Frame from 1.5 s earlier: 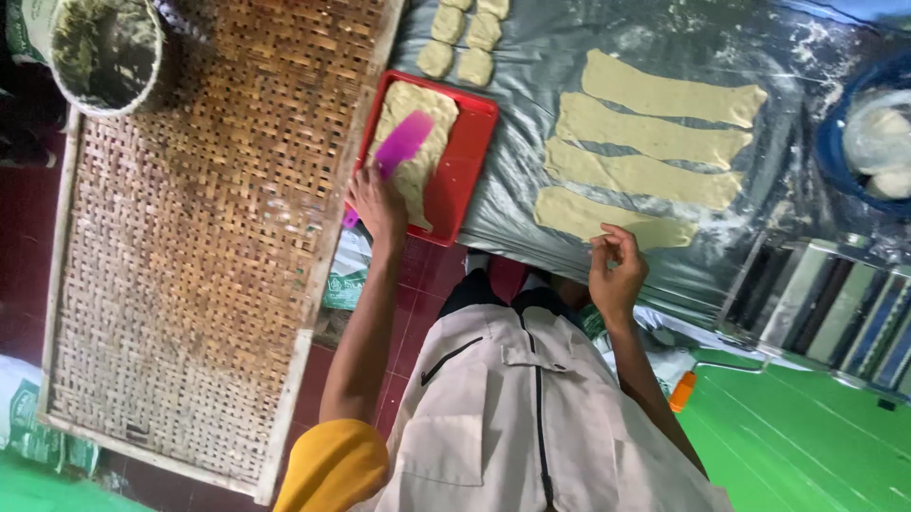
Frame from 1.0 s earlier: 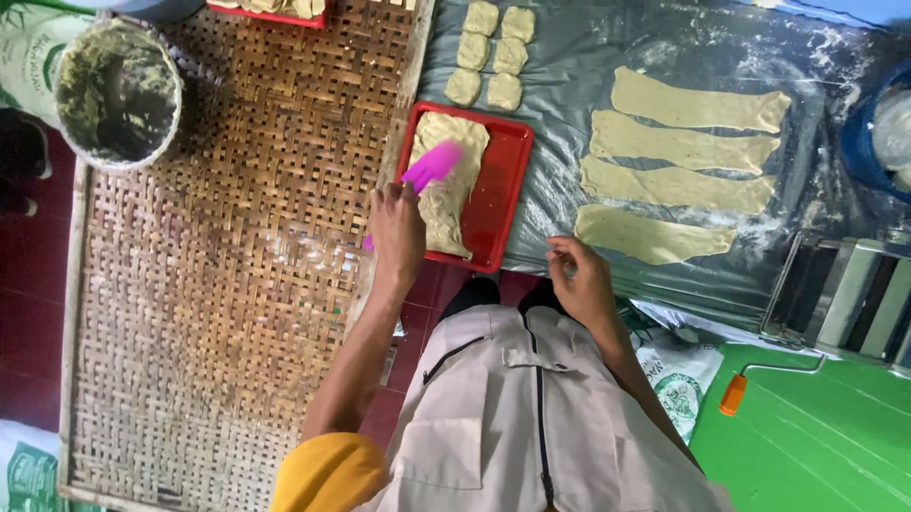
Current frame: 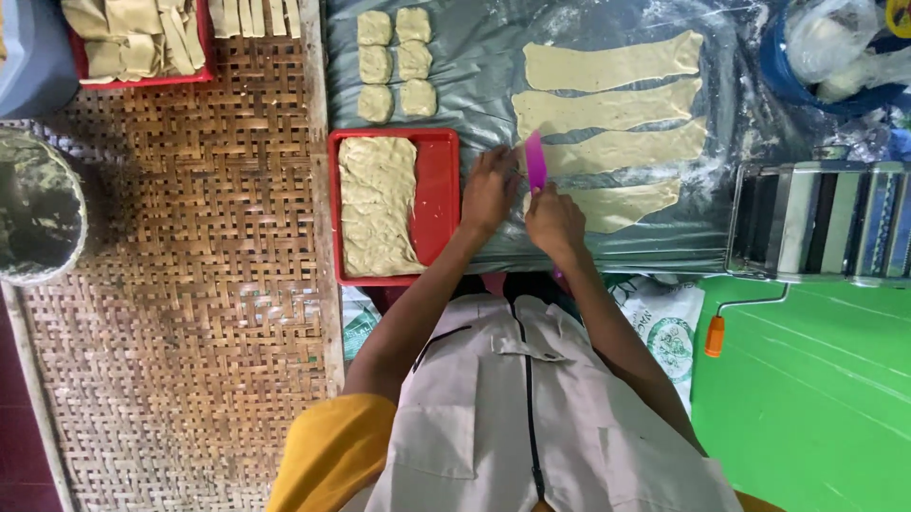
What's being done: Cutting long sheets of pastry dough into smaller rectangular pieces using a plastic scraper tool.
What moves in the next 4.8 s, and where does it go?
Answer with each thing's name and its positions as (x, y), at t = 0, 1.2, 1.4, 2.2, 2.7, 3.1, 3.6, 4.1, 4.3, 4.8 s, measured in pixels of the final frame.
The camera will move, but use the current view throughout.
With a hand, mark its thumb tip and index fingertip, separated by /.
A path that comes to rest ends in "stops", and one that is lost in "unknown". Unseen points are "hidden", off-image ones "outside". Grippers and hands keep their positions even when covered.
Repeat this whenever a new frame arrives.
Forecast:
pink plastic scraper: (537, 171) (557, 218) (571, 216) (566, 222) (577, 226) (590, 228) (581, 228) (550, 223) (555, 224) (543, 215)
lump of dough scraps: hidden (519, 157) (508, 147) (434, 210) stops
left hand: (517, 177)/(518, 162) (521, 174)/(519, 161) (511, 148)/(510, 145) (424, 217)/(427, 203) (539, 186)/(529, 181) (529, 185)/(528, 183) (497, 186)/(501, 172) (426, 217)/(423, 212) (429, 222)/(432, 218) (464, 226)/(466, 206)
right hand: (535, 192)/(543, 198) (557, 233)/(560, 244) (576, 229)/(569, 251) (566, 243)/(567, 255) (578, 247)/(574, 260) (591, 249)/(583, 264) (578, 250)/(574, 266) (552, 245)/(554, 257) (556, 246)/(557, 256) (541, 241)/(548, 243)

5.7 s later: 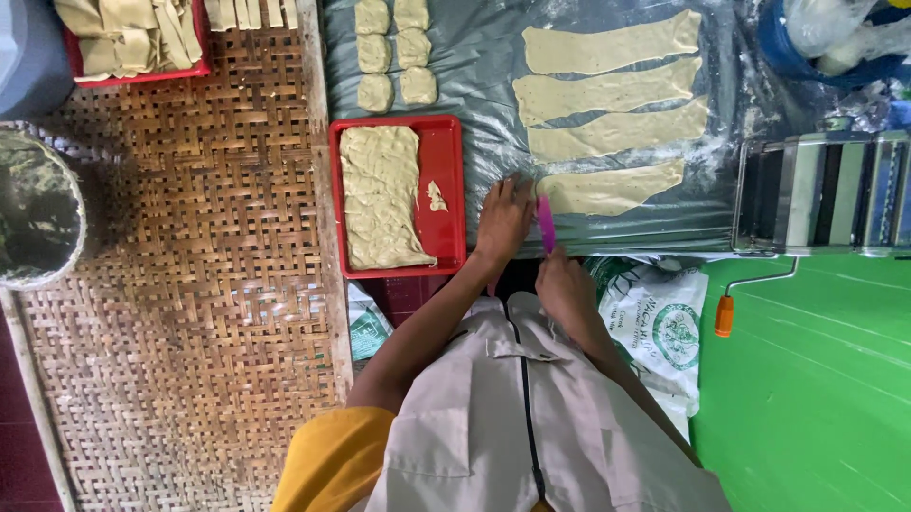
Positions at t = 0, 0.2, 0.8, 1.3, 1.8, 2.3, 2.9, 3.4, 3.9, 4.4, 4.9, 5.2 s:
pink plastic scraper: (547, 229) (547, 234) (564, 222) (583, 214) (599, 219) (601, 224) (655, 209) (647, 187) (655, 184) (680, 225) (722, 230) (721, 220)
small dough trimming: hidden hidden (457, 192) (437, 211) hidden hidden hidden hidden hidden hidden hidden hidden
left hand: (534, 205)/(532, 182) (531, 204)/(529, 185) (454, 189)/(452, 183) (434, 207)/(443, 189) (536, 192)/(531, 186) (536, 181)/(531, 172) (543, 182)/(549, 167) (644, 209)/(649, 173) (653, 215)/(662, 160) (659, 182)/(673, 151) (681, 178)/(696, 156) (693, 173)/(701, 166)
right hand: (543, 264)/(554, 261) (550, 265)/(557, 265) (566, 243)/(563, 254) (585, 235)/(576, 246) (596, 246)/(584, 254) (597, 248)/(584, 259) (644, 231)/(637, 245) (642, 217)/(645, 218) (649, 220)/(658, 212) (682, 254)/(677, 264) (725, 254)/(714, 269) (722, 246)/(706, 263)

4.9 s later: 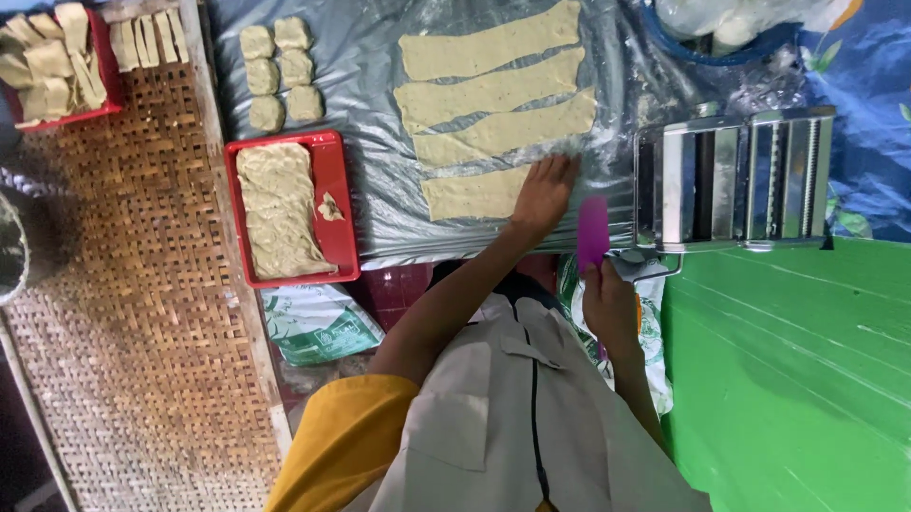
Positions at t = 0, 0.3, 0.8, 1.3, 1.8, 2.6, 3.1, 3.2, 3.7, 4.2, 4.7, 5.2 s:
pink plastic scraper: (592, 240) (587, 231) (485, 224) (467, 215) (449, 225) (430, 223) (447, 228) (456, 232) (462, 204) (401, 184) (400, 189) (403, 208)
lump of dough scraps: (329, 208) (329, 208) (320, 208) (310, 208) (309, 213) (297, 199) (295, 170) (298, 170) (280, 174) stops
dough end piece: (567, 162) (555, 178) (317, 204) hidden hidden hidden hidden hidden hidden hidden hidden hidden
left hand: (566, 184)/(578, 161) (551, 185)/(558, 177) (285, 213)/(288, 206) (283, 220)/(282, 213) (296, 230)/(298, 231) (289, 209)/(281, 196) (293, 174)/(291, 169) (295, 169)/(292, 168) (300, 201)/(290, 180) (381, 184)/(376, 161) (388, 185)/(380, 160) (392, 184)/(387, 166)
right hand: (591, 267)/(590, 281) (588, 258)/(578, 276) (486, 250)/(485, 269) (466, 243)/(461, 258) (447, 250)/(443, 260) (430, 248)/(427, 259) (447, 252)/(445, 273) (455, 258)/(452, 277) (453, 228)/(463, 242) (401, 211)/(417, 208) (396, 224)/(415, 226) (401, 235)/(422, 241)

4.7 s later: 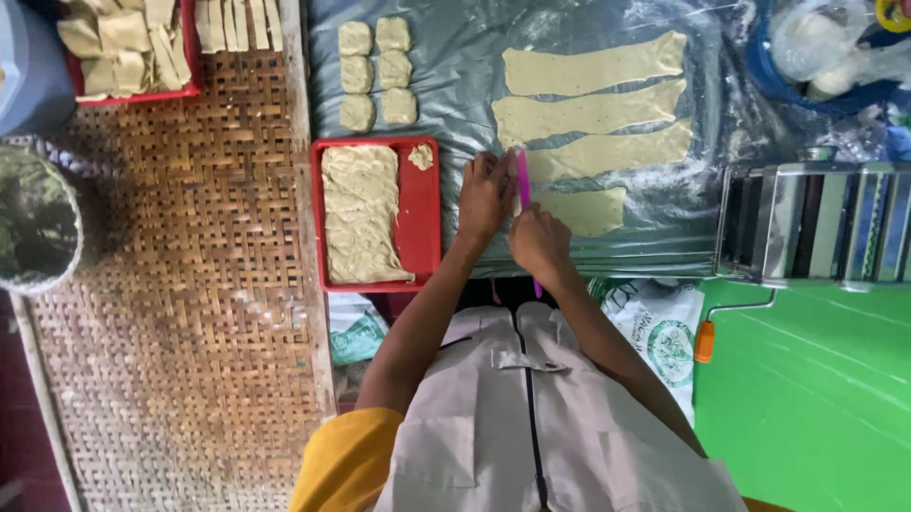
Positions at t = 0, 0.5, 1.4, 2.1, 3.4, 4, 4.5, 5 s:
pink plastic scraper: (522, 185) (529, 204) (565, 206) (533, 203) (572, 225) (569, 222) (662, 219) (682, 200)
left hand: (514, 180)/(512, 154) (516, 179)/(513, 161) (511, 177)/(511, 173) (516, 183)/(510, 172) (498, 166)/(497, 161) (496, 188)/(492, 186) (385, 171)/(383, 165) (473, 167)/(473, 149)
right hand: (517, 219)/(529, 223) (528, 230)/(540, 238) (564, 228)/(568, 239) (535, 225)/(543, 230) (578, 247)/(572, 266) (572, 242)/(568, 259) (653, 243)/(638, 251) (673, 223)/(663, 231)

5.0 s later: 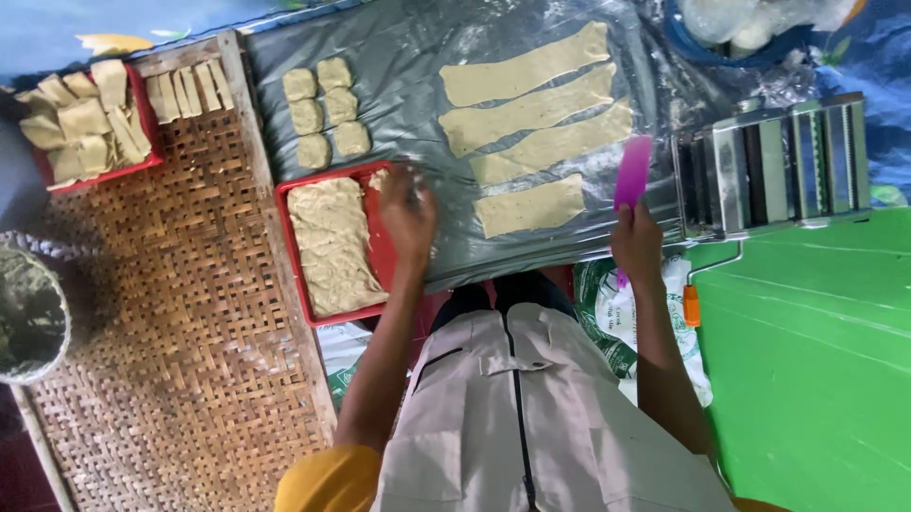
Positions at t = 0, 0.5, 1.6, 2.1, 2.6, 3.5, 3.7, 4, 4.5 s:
pink plastic scraper: (631, 182) (631, 125) (659, 177) (688, 153) (623, 96) (607, 94) (610, 104) (618, 118) (664, 127)
bunch of dough trimmings: hidden hidden (635, 92) (664, 97) (550, 87) hidden hidden hidden (609, 63)
left hand: (421, 187)/(417, 171) (588, 166)/(599, 141) (644, 115)/(648, 92) (662, 97)/(672, 89) (554, 78)/(567, 77) (598, 89)/(595, 75) (596, 90)/(595, 73) (593, 86)/(597, 71) (609, 88)/(609, 59)
right hand: (627, 206)/(620, 216) (631, 153)/(635, 158) (661, 206)/(658, 217) (688, 180)/(682, 200) (621, 123)/(625, 137) (607, 130)/(614, 133) (611, 137)/(617, 145) (620, 153)/(630, 161) (663, 149)/(661, 168)

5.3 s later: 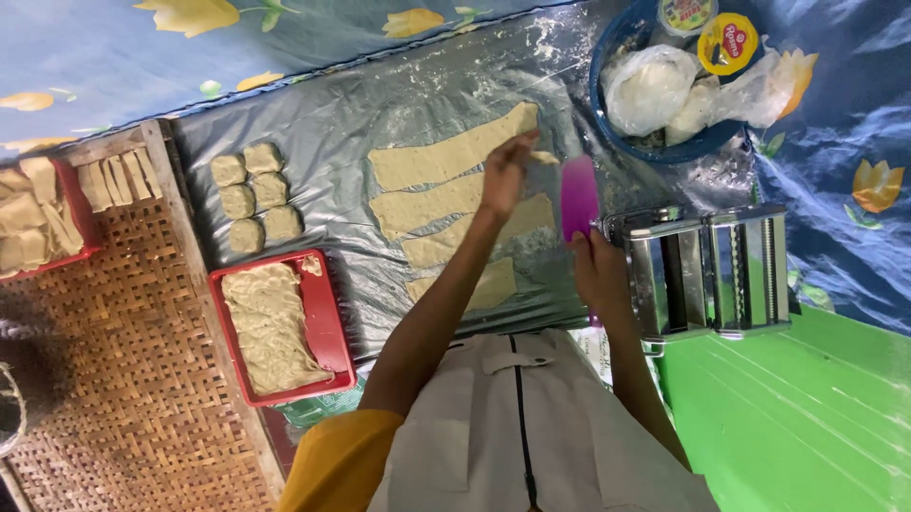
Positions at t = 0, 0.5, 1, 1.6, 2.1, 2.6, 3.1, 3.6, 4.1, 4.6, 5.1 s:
pink plastic scraper: (579, 208) (528, 126) (523, 121) (534, 156) (570, 212) (574, 218) (462, 268) (405, 328) (443, 374) (411, 334) (399, 332)
bunch of dough trimmings: (541, 156) (488, 160) hidden hidden (524, 110) (488, 108) (245, 341) (268, 317) (270, 309) (263, 326) (263, 326)
left hand: (528, 146)/(539, 151) (490, 144)/(497, 126) (511, 143)/(507, 116) (513, 134)/(515, 109) (539, 132)/(526, 103) (512, 95)/(513, 99) (270, 323)/(256, 326) (275, 322)/(262, 294) (280, 312)/(283, 301) (303, 340)/(285, 322) (387, 338)/(376, 318)
right hand: (578, 236)/(576, 252) (530, 164)/(540, 159) (525, 160)/(539, 162) (535, 194)/(545, 196) (568, 245)/(576, 261) (574, 248)/(565, 260) (473, 298)/(477, 306) (413, 353)/(425, 364) (445, 404)/(451, 409) (411, 366)/(423, 366) (401, 366)/(415, 359)

